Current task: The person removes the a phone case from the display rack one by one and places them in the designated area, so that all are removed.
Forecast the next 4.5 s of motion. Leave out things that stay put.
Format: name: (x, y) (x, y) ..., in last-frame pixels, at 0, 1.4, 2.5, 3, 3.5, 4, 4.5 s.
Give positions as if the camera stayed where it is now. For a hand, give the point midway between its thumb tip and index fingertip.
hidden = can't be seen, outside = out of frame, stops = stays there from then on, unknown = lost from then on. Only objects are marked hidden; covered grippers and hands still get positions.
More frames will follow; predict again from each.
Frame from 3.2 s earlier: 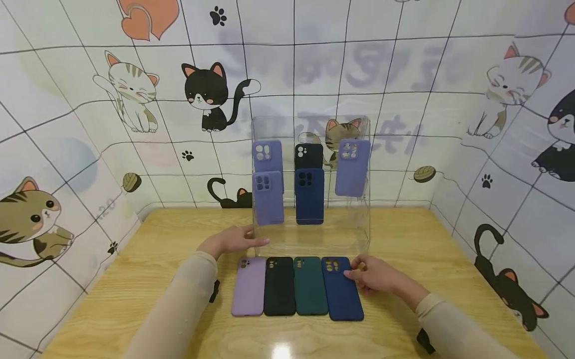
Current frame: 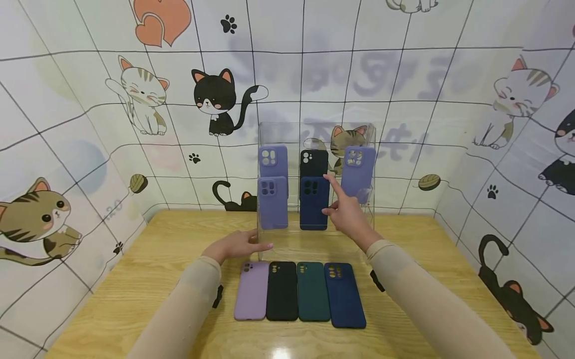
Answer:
navy blue phone case: (314, 203) (370, 226) (381, 295) (379, 296) stops
right hand: (326, 192) (385, 207) (390, 277) (390, 279) (389, 284) (388, 283) (389, 278)

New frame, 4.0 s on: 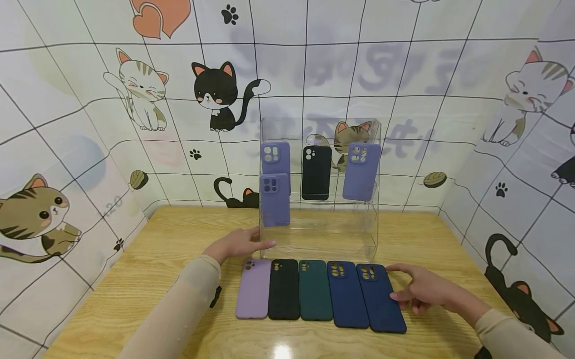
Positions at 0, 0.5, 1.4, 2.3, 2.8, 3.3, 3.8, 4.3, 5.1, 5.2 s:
right hand: (392, 283) (394, 278) (383, 243) (332, 188) (299, 179) (287, 187) (285, 190) (286, 190) (288, 185) (291, 179)

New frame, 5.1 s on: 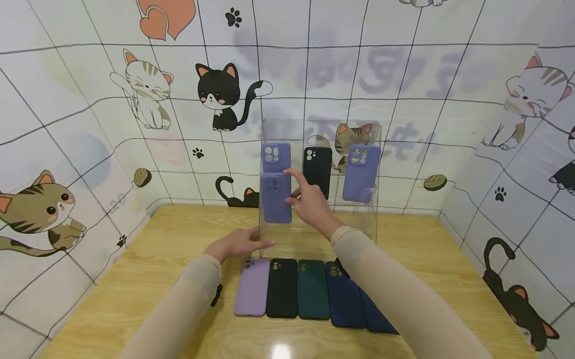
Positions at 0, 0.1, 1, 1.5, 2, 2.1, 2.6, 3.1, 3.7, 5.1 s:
lavender purple phone case: (277, 197) (280, 192) (347, 216) (397, 248) (421, 285) (421, 288) (416, 298) (414, 299) (412, 300) (414, 304)
right hand: (288, 185) (292, 180) (365, 196) (412, 226) (430, 262) (428, 266) (420, 275) (418, 277) (420, 280) (389, 171)

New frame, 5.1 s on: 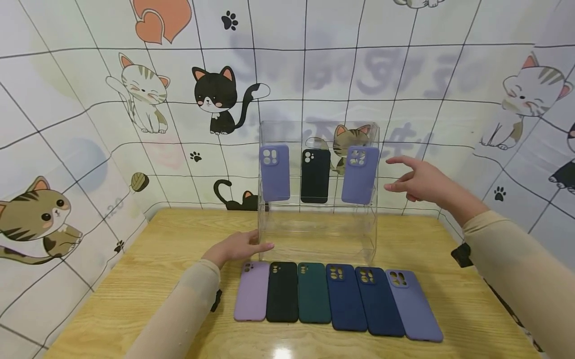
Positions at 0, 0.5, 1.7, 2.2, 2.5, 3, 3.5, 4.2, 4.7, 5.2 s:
lavender purple phone case: (359, 175) (359, 175) (353, 177) (352, 177) (351, 174) (352, 170) (356, 162) (371, 169) (406, 197) (437, 261)
right hand: (388, 172) (379, 154) (367, 161) (368, 161) (367, 158) (370, 154) (376, 147) (390, 150) (422, 178) (445, 239)

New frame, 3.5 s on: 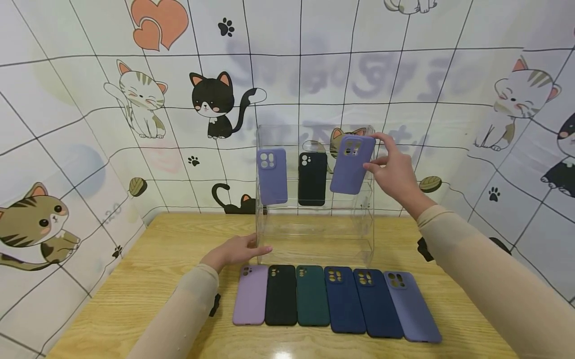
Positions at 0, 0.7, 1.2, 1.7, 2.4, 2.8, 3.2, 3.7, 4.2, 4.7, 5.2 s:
lavender purple phone case: (352, 165) (367, 171) (401, 199) (434, 262) (450, 304) (449, 307) (448, 308) (444, 314) stops
right hand: (371, 150) (385, 152) (417, 179) (441, 239) (452, 281) (451, 285) (452, 284) (442, 262) (396, 234) (372, 233) (364, 241)

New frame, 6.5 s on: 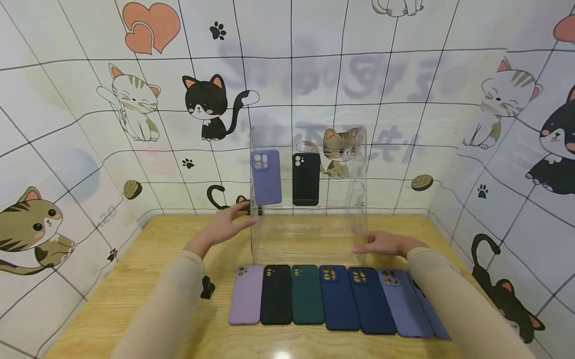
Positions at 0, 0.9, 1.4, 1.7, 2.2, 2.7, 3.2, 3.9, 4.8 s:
lavender purple phone case: (266, 177) (266, 177) (267, 179) (268, 180) (268, 180) (261, 166) (232, 177) (215, 279) (215, 295)
left hand: (256, 210) (261, 161) (260, 165) (261, 168) (262, 168) (249, 156) (218, 163) (211, 259) (212, 275)

